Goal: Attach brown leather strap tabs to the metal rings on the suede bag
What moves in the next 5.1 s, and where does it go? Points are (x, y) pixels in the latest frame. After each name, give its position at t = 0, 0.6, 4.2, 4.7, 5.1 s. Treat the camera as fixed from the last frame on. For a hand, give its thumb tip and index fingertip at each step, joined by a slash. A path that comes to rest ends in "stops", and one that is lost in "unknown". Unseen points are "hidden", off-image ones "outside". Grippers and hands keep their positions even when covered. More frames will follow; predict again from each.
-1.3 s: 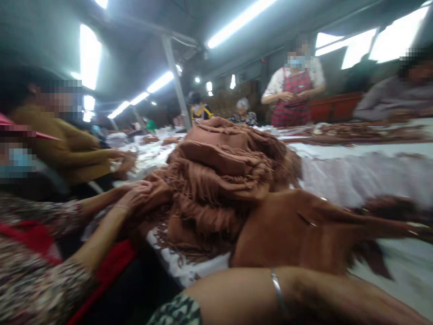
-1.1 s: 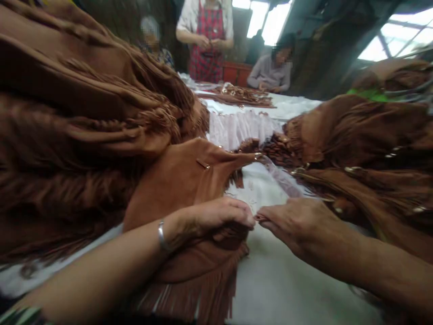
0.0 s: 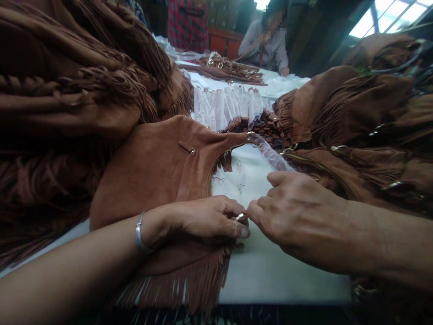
brown fringed suede bag: hidden hidden hidden (301, 232) (294, 223)
left hand: (249, 236)/(244, 235) (251, 229)/(243, 221) unknown
right hand: (265, 215)/(271, 227) (250, 209)/(258, 216) unknown

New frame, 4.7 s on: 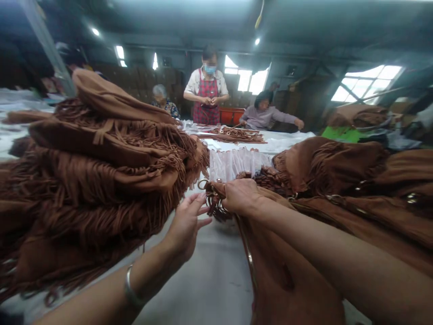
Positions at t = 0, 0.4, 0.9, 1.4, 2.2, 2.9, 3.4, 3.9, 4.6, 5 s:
brown fringed suede bag: (288, 266) (286, 262) (287, 258) (226, 266) (243, 224) (227, 282) (227, 282) (227, 282) (227, 282) (225, 270)
plastic-wrapped brown leather strap: hidden hidden hidden hidden (257, 151) (300, 252) (301, 246) (282, 229) (281, 259) (284, 259)
left hand: (208, 192)/(208, 195) (216, 188)/(221, 197) (215, 192)/(216, 196) (224, 172)/(225, 176) (238, 192)/(234, 177) (247, 175)/(244, 189) (265, 197)/(256, 204) (276, 213)/(271, 220) (275, 223)/(268, 228) (222, 176)/(221, 181)
right hand: (216, 198)/(215, 189) (219, 208)/(220, 201) (257, 209)/(261, 199) (265, 212)/(267, 208) (257, 148)/(254, 147) (252, 215)/(248, 193) (273, 229)/(277, 241) (270, 229)/(274, 242) (259, 195)/(243, 203) (250, 188)/(255, 194)

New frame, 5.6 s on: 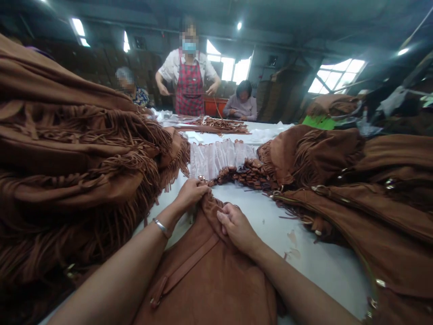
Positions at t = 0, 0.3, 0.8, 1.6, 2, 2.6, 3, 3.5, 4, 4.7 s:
brown fringed suede bag: (206, 271) (220, 268) (227, 277) (219, 288) (215, 290) (211, 297) (213, 284) (246, 264) (259, 272) (222, 263)
plastic-wrapped brown leather strap: (265, 253) (261, 243) (269, 252) (268, 256) (286, 247) (255, 251) (250, 236) (286, 256) (299, 227) (279, 254)
left hand: (212, 188)/(206, 192) (219, 192)/(222, 189) (222, 199)/(229, 200) (231, 198)/(235, 205) (229, 203)/(226, 201) (222, 197)/(226, 198) (224, 191)/(225, 196) (236, 214)/(238, 210) (236, 205)/(243, 207) (229, 199)/(236, 198)
right hand: (219, 212)/(223, 218) (240, 196)/(243, 208) (245, 193)/(238, 198) (238, 196)/(237, 209) (239, 183)/(244, 194) (225, 192)/(228, 204) (224, 189)/(223, 197) (243, 204)/(243, 213) (239, 187)/(246, 200) (243, 188)/(240, 199)

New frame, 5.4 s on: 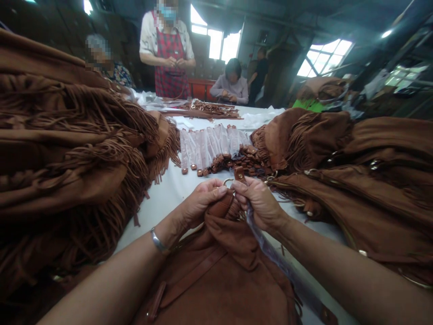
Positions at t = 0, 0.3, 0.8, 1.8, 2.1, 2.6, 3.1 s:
brown fringed suede bag: (220, 275) (219, 276) (214, 278) (221, 274) (220, 278) (212, 281) (215, 286)
plastic-wrapped brown leather strap: (272, 253) (282, 216) (284, 201) (262, 181) (265, 189) (273, 184) (290, 188)
left hand: (227, 189)/(226, 191) (235, 196)/(237, 196) (222, 183)/(236, 197) (231, 192)/(237, 204) (237, 199)/(239, 207) (242, 205)/(239, 208) (247, 211)/(243, 210)
right hand: (232, 183)/(234, 188) (232, 195)/(239, 194) (240, 171)/(247, 185) (236, 182)/(236, 186) (243, 189)/(246, 191) (251, 187)/(254, 185) (260, 206)/(253, 200)

